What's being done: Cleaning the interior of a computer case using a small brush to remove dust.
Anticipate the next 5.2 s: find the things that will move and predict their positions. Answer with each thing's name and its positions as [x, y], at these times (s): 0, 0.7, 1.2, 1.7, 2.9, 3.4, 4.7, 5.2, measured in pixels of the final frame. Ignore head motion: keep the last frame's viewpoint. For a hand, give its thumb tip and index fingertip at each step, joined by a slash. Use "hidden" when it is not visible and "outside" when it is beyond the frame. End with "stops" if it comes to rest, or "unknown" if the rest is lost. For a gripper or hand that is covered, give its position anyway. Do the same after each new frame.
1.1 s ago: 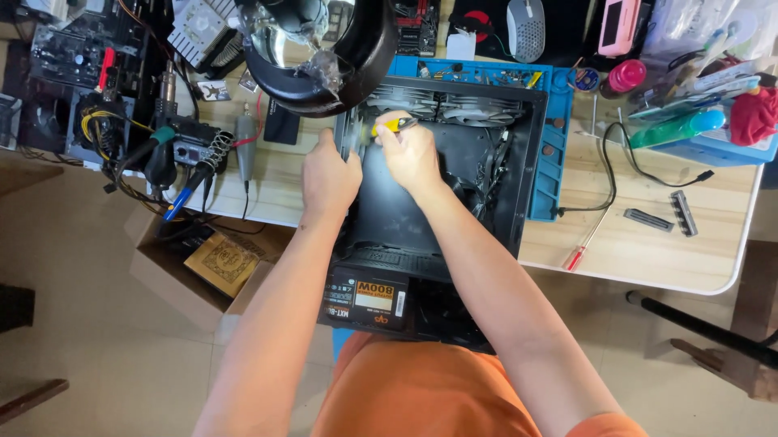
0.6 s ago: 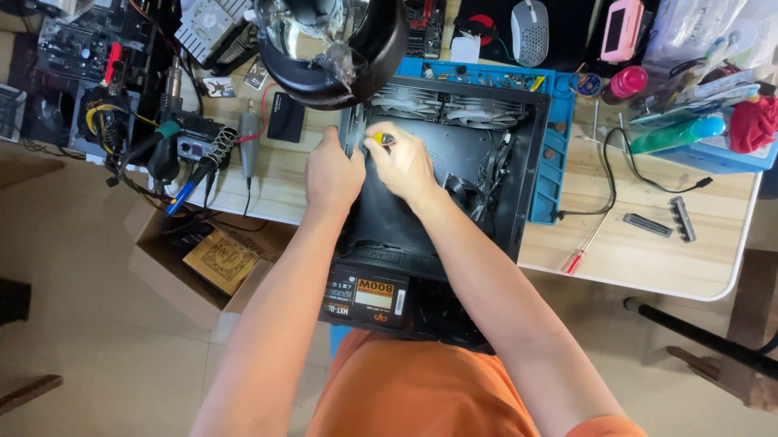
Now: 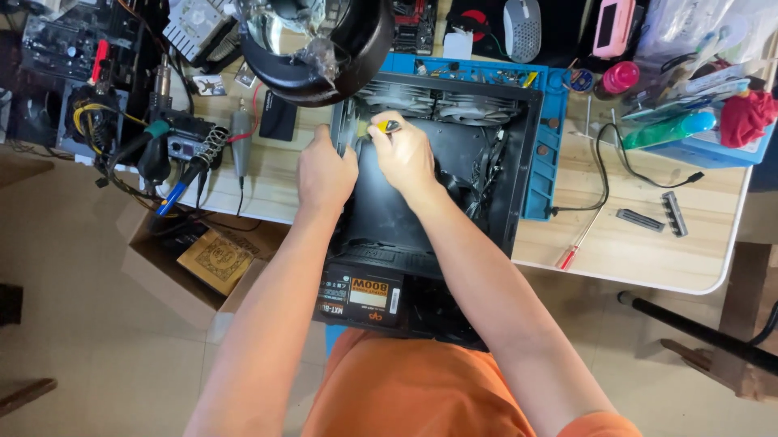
small yellow-handled brush: [382, 126] [378, 128] [372, 133] [383, 127] [391, 124] [393, 131] [395, 128] [393, 167]
left hand: [343, 147]/[328, 133] [345, 143]/[329, 133] [345, 144]/[330, 132] [346, 143]/[328, 131] [346, 141]/[335, 144] [339, 122]/[332, 144] [330, 109]/[341, 169] [335, 109]/[338, 151]
right hand: [374, 130]/[375, 122] [370, 131]/[371, 122] [362, 137]/[362, 127] [375, 129]/[371, 125] [388, 126]/[376, 126] [399, 119]/[384, 126] [395, 119]/[385, 127] [387, 169]/[385, 167]

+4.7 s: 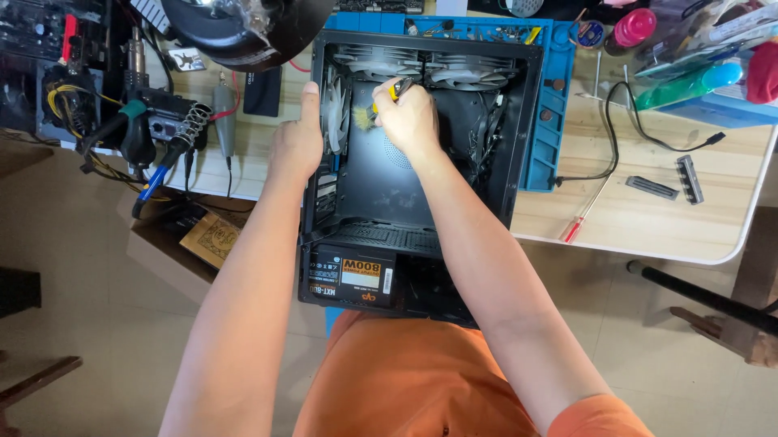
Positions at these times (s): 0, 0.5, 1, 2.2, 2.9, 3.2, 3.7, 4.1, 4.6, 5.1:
small yellow-handled brush: [383, 100] [381, 143] [380, 214] [376, 210] [380, 214] [382, 212] [390, 211] [387, 207] [379, 216] [374, 119]
left hand: [307, 81]/[326, 147] [312, 81]/[323, 128] [346, 109]/[322, 67] [314, 206]/[312, 167] [321, 202]/[305, 140] [320, 203]/[312, 143] [328, 194]/[312, 142] [344, 130]/[325, 77] [337, 110]/[317, 70] [327, 118]/[312, 102]
right hand: [382, 90]/[372, 98] [374, 145]/[372, 142] [375, 223]/[372, 206] [377, 208]/[373, 207] [379, 212]/[374, 207] [381, 212]/[376, 207] [388, 214]/[382, 205] [376, 213]/[381, 200] [368, 220]/[367, 213] [369, 121]/[365, 113]

